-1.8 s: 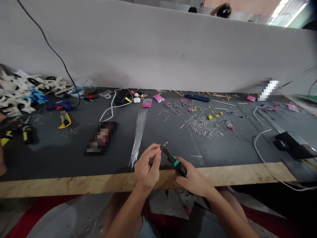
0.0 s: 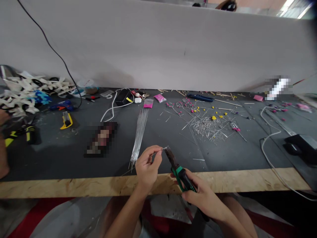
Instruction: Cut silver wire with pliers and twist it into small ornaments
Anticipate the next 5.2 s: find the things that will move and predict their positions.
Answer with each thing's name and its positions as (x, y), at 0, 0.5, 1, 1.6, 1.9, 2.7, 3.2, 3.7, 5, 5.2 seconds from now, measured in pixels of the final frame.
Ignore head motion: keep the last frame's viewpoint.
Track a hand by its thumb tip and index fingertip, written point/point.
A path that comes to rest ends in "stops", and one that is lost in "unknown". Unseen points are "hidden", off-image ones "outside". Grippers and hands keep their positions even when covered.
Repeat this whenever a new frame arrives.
green-handled pliers: (179, 173) (178, 171) (178, 171) (177, 172) (177, 171) (177, 171) (176, 167) (177, 167) (198, 141) (198, 141)
silver wire with twisted end: (150, 157) (150, 159) (151, 160) (151, 160) (151, 160) (150, 160) (148, 160) (136, 150) (161, 162) (165, 161)
left hand: (159, 151)/(161, 151) (160, 152)/(163, 152) (161, 153)/(164, 152) (160, 154)/(163, 153) (161, 154)/(163, 152) (160, 154)/(162, 152) (160, 152)/(161, 150) (150, 145)/(152, 146) (176, 162)/(178, 162) (179, 161)/(182, 162)
right hand: (186, 196)/(174, 178) (184, 195)/(174, 176) (185, 193)/(178, 184) (184, 191)/(174, 181) (184, 191)/(173, 176) (183, 190)/(172, 173) (183, 184)/(176, 178) (182, 182)/(175, 171) (182, 166)/(178, 161) (186, 161)/(182, 161)

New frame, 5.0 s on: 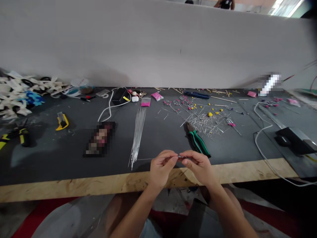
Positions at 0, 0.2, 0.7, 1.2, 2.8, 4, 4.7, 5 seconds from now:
silver wire with twisted end: (161, 158) (165, 157) (174, 165) (172, 163) (168, 161) (161, 153) stops
left hand: (176, 157)/(177, 157) (178, 156)/(181, 157) (186, 163)/(188, 163) (183, 161)/(184, 162) (178, 158)/(180, 158) (175, 154)/(175, 154) (176, 154)/(176, 153) (176, 157)/(176, 154)
right hand: (181, 161)/(177, 157) (185, 156)/(181, 156) (191, 159)/(190, 164) (189, 158)/(188, 163) (182, 156)/(183, 156) unknown

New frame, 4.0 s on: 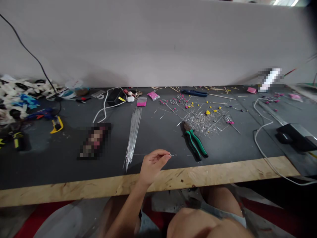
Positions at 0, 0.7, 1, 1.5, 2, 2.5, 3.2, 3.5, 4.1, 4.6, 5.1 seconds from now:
silver wire with twisted end: (154, 155) (154, 155) (154, 156) (154, 152) (167, 139) (171, 136) (159, 141) (164, 136) (160, 142) stops
left hand: (168, 155)/(169, 155) (169, 155)/(169, 155) (168, 158)/(168, 156) (165, 151)/(166, 150) (146, 139)/(146, 138) (141, 138)/(141, 138) (173, 147)/(174, 145) (175, 146)/(175, 144) (176, 148)/(176, 146) (177, 149)/(177, 147) (176, 148)/(177, 149)

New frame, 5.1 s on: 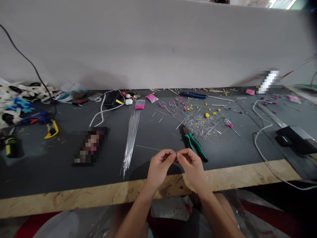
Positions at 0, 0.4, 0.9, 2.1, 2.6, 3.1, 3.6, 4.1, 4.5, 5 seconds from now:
green-handled pliers: (192, 140) (192, 140) (192, 140) (192, 140) (192, 140) (192, 140) (192, 140) (190, 139) (195, 154) (184, 163)
silver wire with twisted end: (158, 149) (165, 148) (158, 153) (154, 162) (151, 154) (151, 146) stops
long straight silver wire: hidden hidden hidden (121, 145) (111, 135) (120, 135) (129, 135) (164, 142) (166, 135) (173, 139)
left hand: (175, 154)/(176, 155) (136, 149)/(133, 145) (125, 152)/(123, 150) (121, 151)/(120, 158) (117, 150)/(114, 158) unknown
right hand: (177, 154)/(177, 156) (182, 150)/(181, 153) (175, 153)/(175, 155) (171, 152)/(172, 155) (163, 148)/(164, 149) (168, 145)/(169, 141) (185, 145)/(185, 143) (188, 149)/(191, 144) (196, 164)/(192, 158) (194, 181)/(184, 165)

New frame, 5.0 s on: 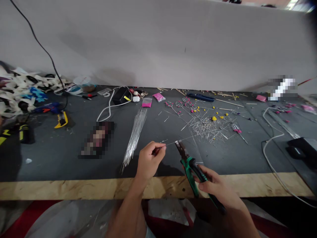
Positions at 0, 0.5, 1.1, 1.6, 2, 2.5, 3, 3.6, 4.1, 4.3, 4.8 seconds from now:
green-handled pliers: (189, 165) (186, 164) (184, 165) (182, 165) (181, 162) (204, 144) (202, 146) stops
silver wire with twisted end: (159, 142) (159, 142) (159, 142) (159, 142) (159, 142) (159, 142) (159, 142) (159, 142) (159, 142) (160, 146) (161, 156)
long straight silver wire: (179, 140) (187, 144) (187, 144) (187, 142) (187, 139) (178, 143) (186, 166) (185, 139) (187, 146) stops
short silver wire piece: hidden hidden hidden hidden hidden hidden hidden (155, 154) (173, 154) (179, 152) (175, 160)
left hand: (164, 147)/(166, 148) (168, 151)/(169, 153) (167, 154)/(168, 154) (167, 154)/(167, 156) (164, 149)/(164, 150) (150, 149)/(148, 150) (168, 172)/(163, 173) (157, 163)/(159, 162) (168, 152)/(169, 150) (164, 142)/(166, 138) (165, 153)/(167, 151)
right hand: (199, 185)/(189, 167) (191, 185)/(184, 171) (190, 188)/(182, 178) (185, 185)/(181, 180) (183, 181)/(178, 171) (203, 155)/(202, 152) (186, 159)/(185, 159) (180, 146)/(182, 137) (177, 155)/(175, 154) (180, 156)/(178, 154) (177, 164)/(173, 163)

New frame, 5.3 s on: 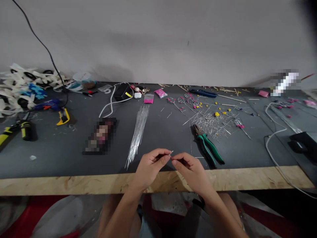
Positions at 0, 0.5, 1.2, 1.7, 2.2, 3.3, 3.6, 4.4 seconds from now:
silver wire with twisted end: (162, 156) (163, 158) (164, 158) (164, 160) (165, 160) stops
short silver wire piece: (171, 157) (172, 158) (173, 160) (173, 160) (173, 160) (173, 161) stops
left hand: (168, 157)/(170, 153) (168, 157)/(172, 157) (169, 157)/(171, 156) (169, 159)/(169, 157) (169, 159)/(173, 158) (169, 160)/(171, 160) stops
right hand: (173, 161)/(170, 161) (173, 161)/(170, 163) (175, 163)/(171, 165) (174, 163)/(171, 165) (175, 164)/(171, 166) (174, 164)/(170, 166) (175, 165)/(171, 167) (176, 165)/(174, 167)

